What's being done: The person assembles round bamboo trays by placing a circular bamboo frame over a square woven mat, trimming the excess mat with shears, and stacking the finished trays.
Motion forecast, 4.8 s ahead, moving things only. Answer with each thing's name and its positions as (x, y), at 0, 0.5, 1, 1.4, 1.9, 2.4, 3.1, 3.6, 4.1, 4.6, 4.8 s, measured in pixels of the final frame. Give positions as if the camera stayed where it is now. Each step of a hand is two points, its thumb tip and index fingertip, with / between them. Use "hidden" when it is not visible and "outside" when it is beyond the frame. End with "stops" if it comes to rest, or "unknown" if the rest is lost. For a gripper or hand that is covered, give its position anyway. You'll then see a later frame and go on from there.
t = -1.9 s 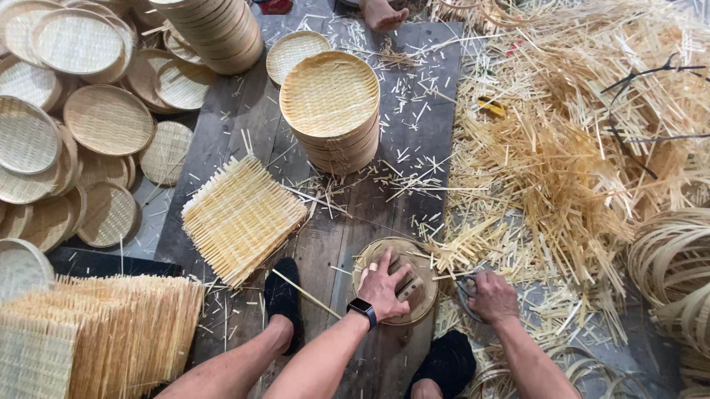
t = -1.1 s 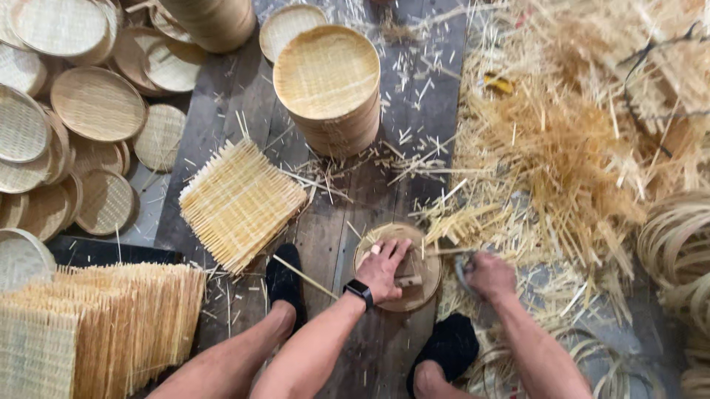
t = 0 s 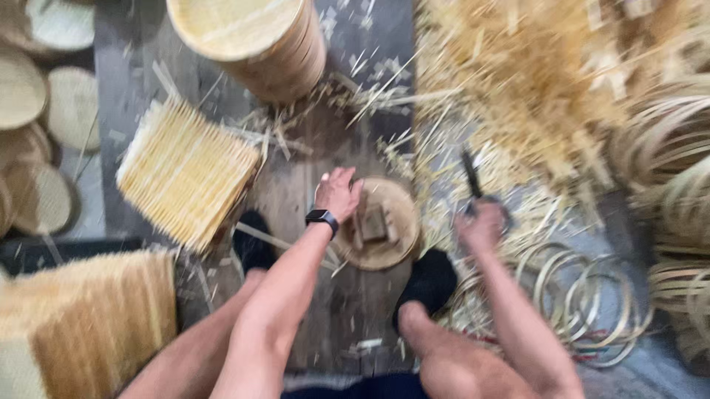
round woven bamboo tray: (375, 224) (388, 224) (386, 216) (388, 220) (386, 203) (381, 202) (423, 196) (402, 197) (313, 154) (342, 192) (350, 205)
round wooden mold with handle: (375, 224) (384, 223) (383, 214) (386, 215) (384, 199) (381, 199) (445, 220) (454, 227) (402, 199) (394, 226) (401, 223)
left hand: (362, 187)/(353, 176) (380, 176)/(375, 174) (343, 194)/(339, 196) (343, 198)/(339, 197) (361, 225)/(364, 229) (375, 227)/(374, 229) (385, 205)/(382, 183) (370, 192)/(375, 174) (252, 154)/(257, 144) (277, 169)/(296, 170) (300, 170)/(311, 172)
right hand: (455, 215)/(477, 201) (415, 201)/(420, 202) (417, 218)/(416, 219) (419, 215)/(422, 223) (407, 218)/(405, 225) (400, 223)/(399, 223) (423, 207)/(412, 189) (455, 213)/(418, 202) (412, 219)/(411, 197) (407, 218)/(398, 206) (401, 228)/(394, 216)

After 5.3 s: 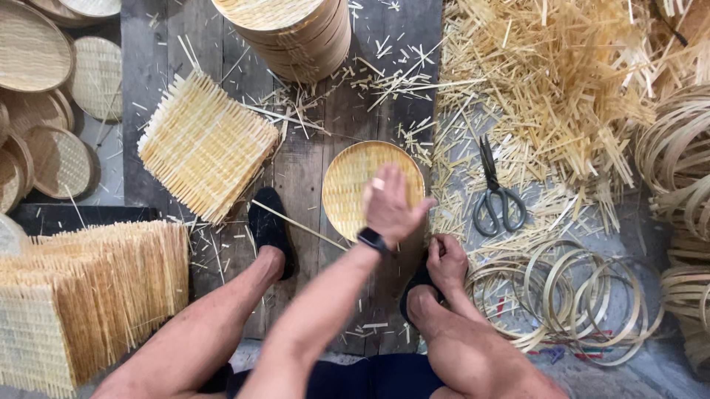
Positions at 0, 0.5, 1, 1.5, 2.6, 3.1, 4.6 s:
round woven bamboo tray: (372, 193) (396, 143) outside outside stops
round wooden mold with handle: (387, 206) (360, 207) (360, 207) (360, 207) (360, 207) hidden hidden
square woven bamboo mat: (206, 145) (206, 145) (206, 145) (206, 145) (247, 129) (385, 191) (388, 201)
left hand: (425, 198)/(403, 177) (362, 191)/(376, 179) (267, 37)/(278, 35) (274, 45)/(267, 16) (215, 159)/(207, 167) (341, 202)/(323, 186) unknown
right hand: (433, 242)/(434, 239) (433, 247)/(434, 245) (434, 245)/(435, 241) (434, 244)/(434, 240) (441, 210)/(430, 210) (418, 202)/(423, 192) (568, 317)/(573, 314)

